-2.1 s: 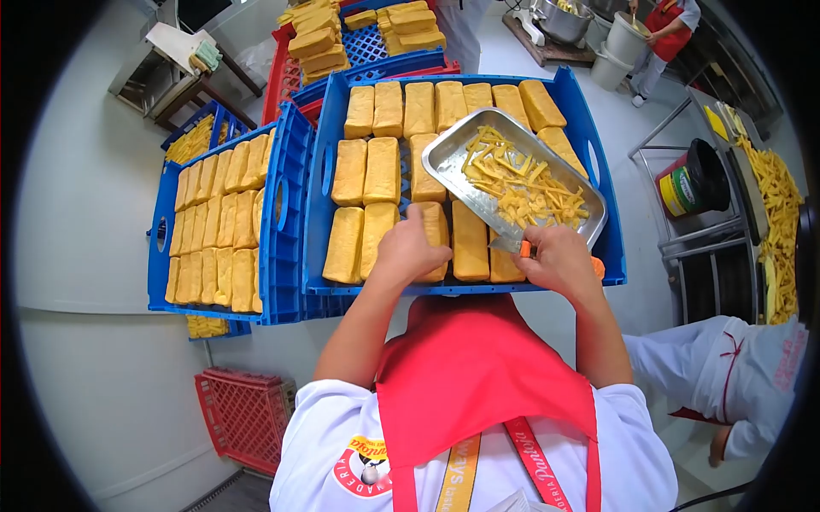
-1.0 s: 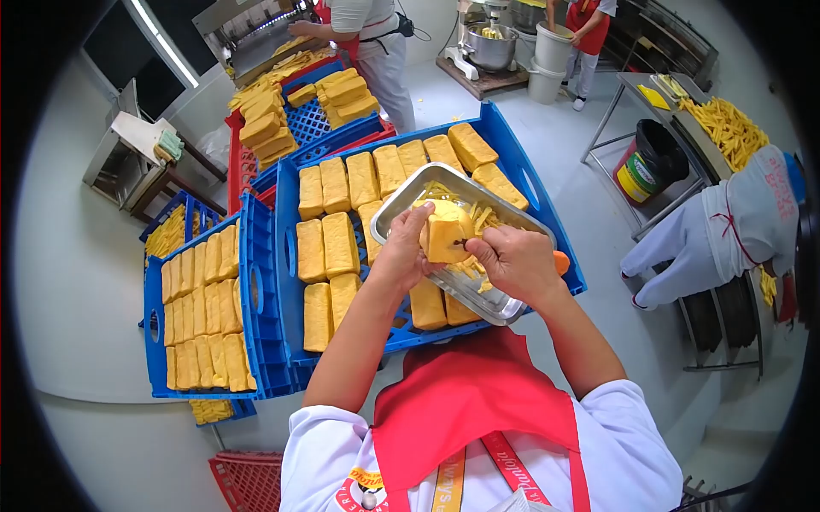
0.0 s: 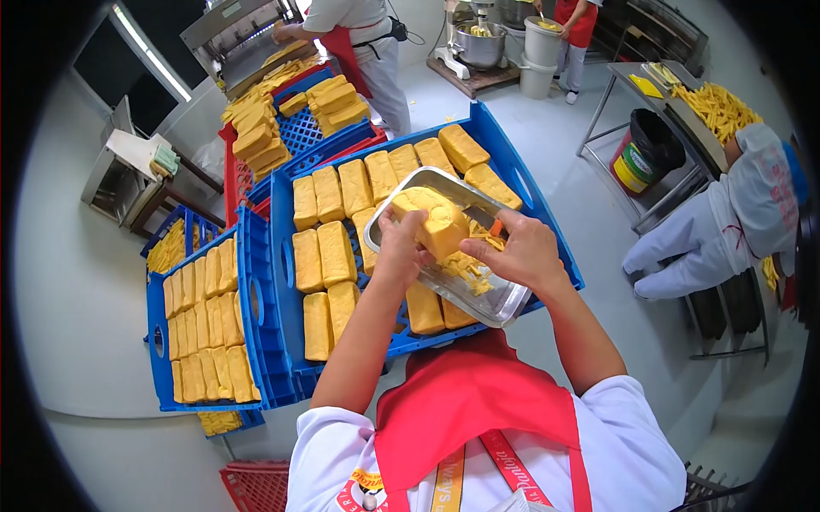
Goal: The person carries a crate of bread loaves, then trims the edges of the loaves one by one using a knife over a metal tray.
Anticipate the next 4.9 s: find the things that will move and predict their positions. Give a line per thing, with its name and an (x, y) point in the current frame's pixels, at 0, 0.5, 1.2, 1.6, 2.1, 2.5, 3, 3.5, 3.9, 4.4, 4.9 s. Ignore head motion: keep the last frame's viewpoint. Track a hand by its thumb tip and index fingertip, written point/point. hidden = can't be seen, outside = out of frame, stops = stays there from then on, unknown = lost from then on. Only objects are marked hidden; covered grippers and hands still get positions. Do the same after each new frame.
orange-handled knife: (496, 228) (475, 248) (484, 240) (491, 246) (484, 252) (466, 290) (480, 304) (472, 251) (478, 248) (493, 225) (485, 259)
yellow bread loaf: (430, 220) (431, 212) (443, 241) (392, 222) (385, 318) stops
yellow bread loaf: (364, 237) (364, 237) (364, 237) (364, 237) (364, 237) (369, 241) (351, 225) (414, 245) (440, 249) (433, 218) (424, 215)
left hand: (421, 209)/(396, 205) (436, 216)/(397, 205) (452, 246)/(437, 216) (407, 241)/(369, 201) (383, 263)/(363, 252) (391, 249)/(363, 230) (352, 231)/(332, 215) (389, 222)/(414, 221) (419, 222)/(435, 225) (445, 224)/(404, 204) (434, 225)/(378, 196)
right hand: (461, 251)/(499, 239) (444, 260)/(484, 260) (460, 235)/(487, 245) (463, 262)/(496, 258) (463, 268)/(493, 261) (465, 306)/(476, 294) (486, 318)/(489, 304) (460, 251)/(481, 255) (455, 254)/(484, 255) (453, 255)/(498, 236) (454, 273)/(493, 268)

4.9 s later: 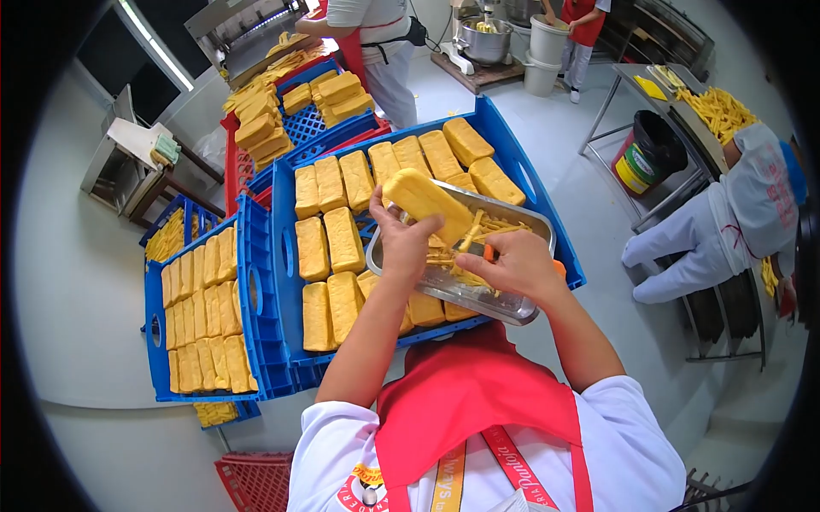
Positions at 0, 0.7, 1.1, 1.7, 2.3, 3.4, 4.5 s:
orange-handled knife: (488, 252) (488, 235) (496, 258) (500, 259) (485, 283) (493, 256) (402, 260)
metal tray: (461, 251) (461, 251) (461, 251) (433, 230) (440, 236) (336, 283) (326, 290)
yellow bread loaf: (428, 206) (456, 231) (421, 199) (348, 224) (377, 235) (377, 235) hidden
yellow bread loaf: hidden hidden hidden (396, 233) (396, 233) (396, 233) (313, 266)
left hand: (438, 216)/(382, 186) (463, 242)/(451, 207) (430, 220)/(407, 181) (345, 213)/(314, 201) (344, 206)/(338, 206) (346, 241)/(334, 220) (302, 249)/(325, 241)
right hand: (458, 265)/(496, 261) (453, 268)/(499, 245) (467, 288)/(508, 269) (495, 271)/(498, 261) (482, 286)/(486, 278) (486, 267)/(495, 255) (390, 264)/(409, 265)

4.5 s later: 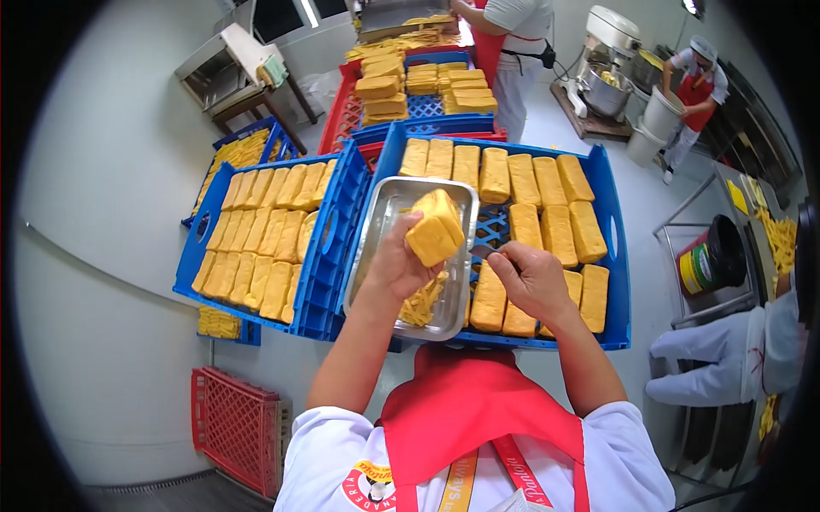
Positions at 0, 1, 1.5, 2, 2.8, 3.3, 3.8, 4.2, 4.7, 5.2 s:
orange-handled knife: (502, 259) (449, 246) (447, 250) (453, 264) (446, 263) (443, 259) (439, 300) (448, 262) (548, 216) (607, 260)
yellow bread loaf: (434, 228) (400, 236) (393, 243) (359, 241) (411, 264) (393, 253) (386, 252) (380, 247) (455, 216) (497, 210)
left hand: (415, 210)/(434, 213) (392, 242)/(406, 223) (388, 256)/(399, 231) (376, 264)/(362, 230) (402, 273)/(397, 244) (391, 265)/(378, 245) (386, 261)/(378, 248) (387, 261)/(358, 242) (464, 225)/(420, 167) (517, 236)/(498, 228)
right hand: (492, 258)/(504, 266) (442, 239)/(452, 255) (437, 244)/(444, 256) (426, 271)/(460, 275) (436, 260)/(456, 272) (438, 255)/(445, 272) (419, 253)/(426, 297) (416, 279)/(454, 274) (522, 206)/(523, 217) (589, 248)/(588, 261)

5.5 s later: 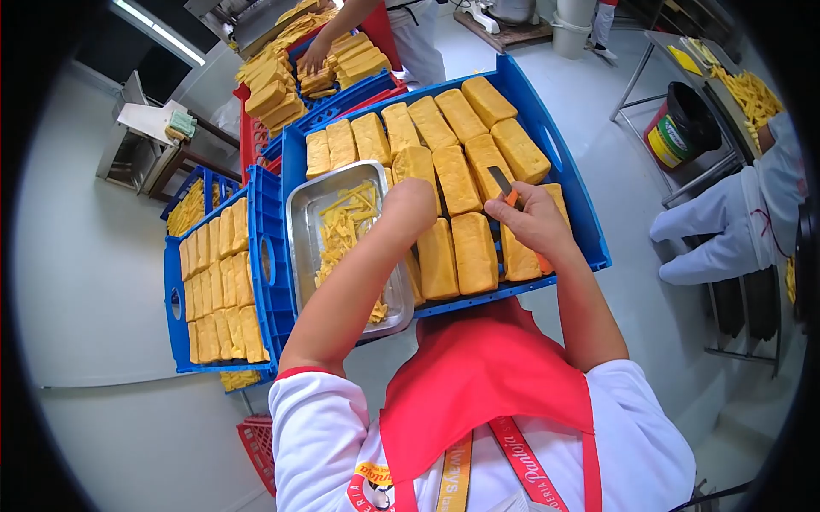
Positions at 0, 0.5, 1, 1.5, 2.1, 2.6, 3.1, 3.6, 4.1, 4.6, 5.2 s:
orange-handled knife: (511, 197) (492, 198) (436, 205) (362, 259) (375, 264) (352, 268) (351, 275) (352, 263) (356, 262) (365, 257) (399, 190)
yellow bread loaf: (437, 260) (436, 266) (339, 247) (328, 279) (293, 278) (312, 279) (313, 282) (310, 276) (318, 267) (305, 261) (329, 258)
left hand: (431, 211)/(416, 207) (458, 243)/(432, 219) (355, 269)/(319, 230) (333, 302)/(307, 263) (294, 287)/(268, 264) (282, 271)/(305, 254) (284, 272)/(307, 255) (280, 266)/(303, 253) (285, 258)/(306, 245) (277, 252)/(288, 245) (301, 243)/(288, 240)
right hand: (489, 203)/(500, 210) (474, 209)/(492, 212) (424, 203)/(444, 217) (345, 266)/(380, 259) (353, 286)/(396, 272) (334, 285)/(365, 275) (334, 283)/(365, 269) (330, 283)/(364, 265) (332, 287)/(370, 265) (345, 279)/(372, 257) (372, 207)/(408, 205)

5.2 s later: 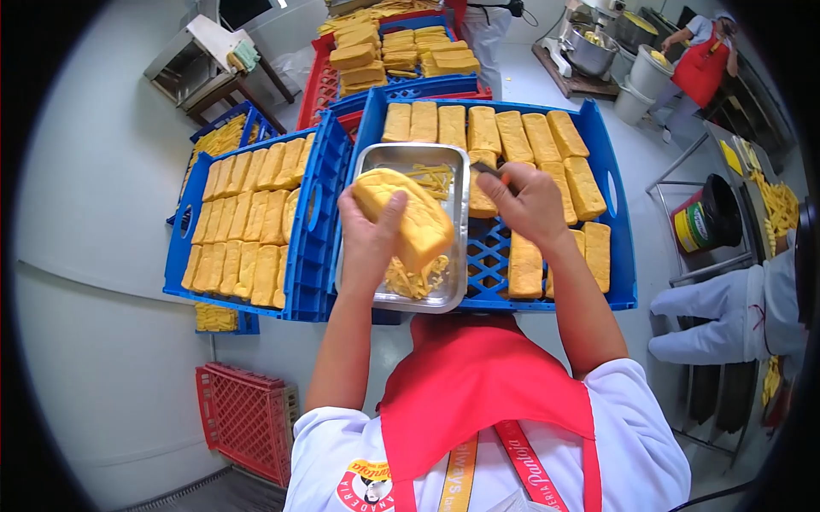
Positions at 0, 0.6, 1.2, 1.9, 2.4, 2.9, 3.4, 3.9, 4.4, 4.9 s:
orange-handled knife: (504, 178) (600, 214) (614, 222) (467, 222) (443, 252) (436, 233) (439, 229) (522, 198) (621, 230) (599, 226)
yellow bread loaf: (404, 218) (497, 258) (488, 263) stops
yellow bread loaf: (525, 265) (525, 265) (540, 262) (426, 229) (374, 221) (391, 227) (396, 223) (421, 197) (529, 258) (529, 258)
left hand: (394, 190)/(365, 187) (540, 249)/(515, 227) (554, 253)/(528, 202) (428, 255)/(419, 201) (383, 237)/(356, 190) (358, 205)/(385, 201) (362, 201)/(386, 200) (423, 175)/(386, 162) (523, 202)/(538, 192) (519, 195)/(542, 161)
right hand: (477, 183)/(502, 195) (583, 206)/(591, 228) (608, 220)/(603, 240) (452, 222)/(477, 231) (418, 269)/(453, 258) (420, 235)/(449, 235) (412, 239)/(443, 237) (490, 202)/(516, 216) (606, 219)/(605, 242) (597, 219)/(594, 241)

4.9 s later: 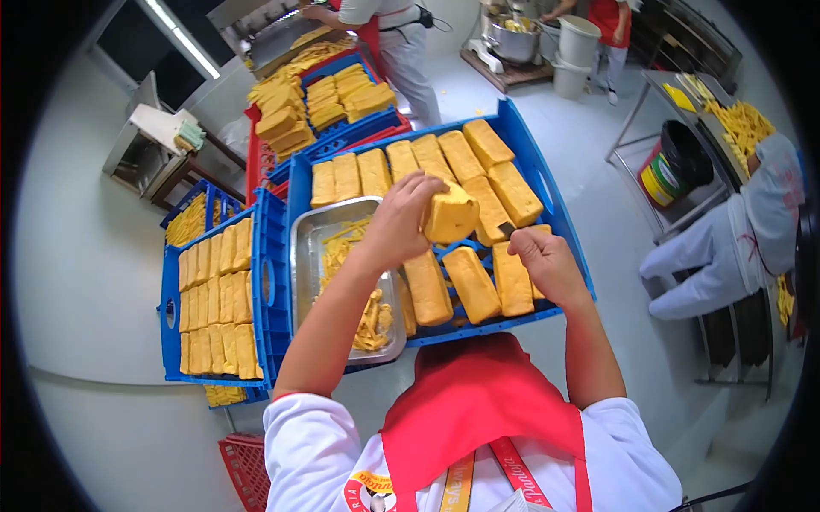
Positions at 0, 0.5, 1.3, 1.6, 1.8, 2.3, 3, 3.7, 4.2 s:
orange-handled knife: (519, 239) (369, 248) (351, 288) (353, 283) (343, 280) (347, 295) (365, 321) (348, 282) (350, 322)
yellow bread loaf: (447, 212) (316, 278) (319, 304) (325, 307) (321, 313) (307, 314) (310, 306) (309, 288) (299, 292)
left hand: (432, 232)/(443, 191) (326, 300)/(299, 271) (328, 315)/(295, 300) (333, 321)/(301, 301) (328, 329)/(297, 307) (323, 327)/(295, 311) (326, 321)/(305, 302) (320, 302)/(286, 281) (319, 298)/(283, 295)
right hand: (511, 235)/(520, 254) (358, 249)/(385, 261) (354, 295)/(333, 276) (348, 287)/(336, 269) (331, 283)/(344, 287) (332, 294)/(359, 305) (328, 299)/(359, 329) (331, 284)/(361, 293) (315, 286)/(339, 323)

